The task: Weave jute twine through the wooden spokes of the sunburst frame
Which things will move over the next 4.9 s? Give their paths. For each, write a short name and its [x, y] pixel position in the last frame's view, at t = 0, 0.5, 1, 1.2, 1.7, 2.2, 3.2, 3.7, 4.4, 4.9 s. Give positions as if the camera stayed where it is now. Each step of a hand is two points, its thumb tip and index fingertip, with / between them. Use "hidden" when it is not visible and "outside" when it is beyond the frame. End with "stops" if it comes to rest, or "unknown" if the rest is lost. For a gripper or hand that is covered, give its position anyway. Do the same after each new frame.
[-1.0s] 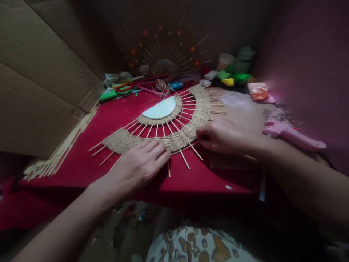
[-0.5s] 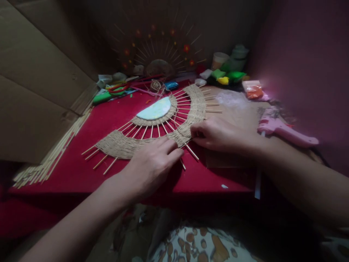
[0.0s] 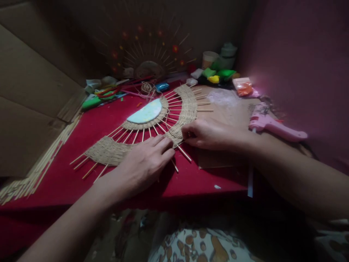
jute twine strand: [178, 134] [182, 129] [191, 124] [191, 123] [188, 122] [180, 125] [178, 126] [177, 127] [175, 131] [173, 127]
left hand: [168, 157]/[171, 158] [178, 149]/[182, 146] [177, 148]/[178, 144] [176, 147]/[178, 143] [174, 151]/[177, 149] [157, 158]/[159, 159] [157, 170]/[149, 135] [114, 129]/[101, 119] [138, 131]/[121, 115] [165, 131]/[160, 111]
right hand: [190, 140]/[191, 144] [193, 139]/[189, 143] [207, 147]/[209, 153] [207, 148]/[211, 153] [197, 125]/[199, 130] [187, 137]/[189, 141] [186, 142]/[186, 148] [183, 147]/[184, 152] [181, 151]/[180, 155] [179, 152]/[179, 155]

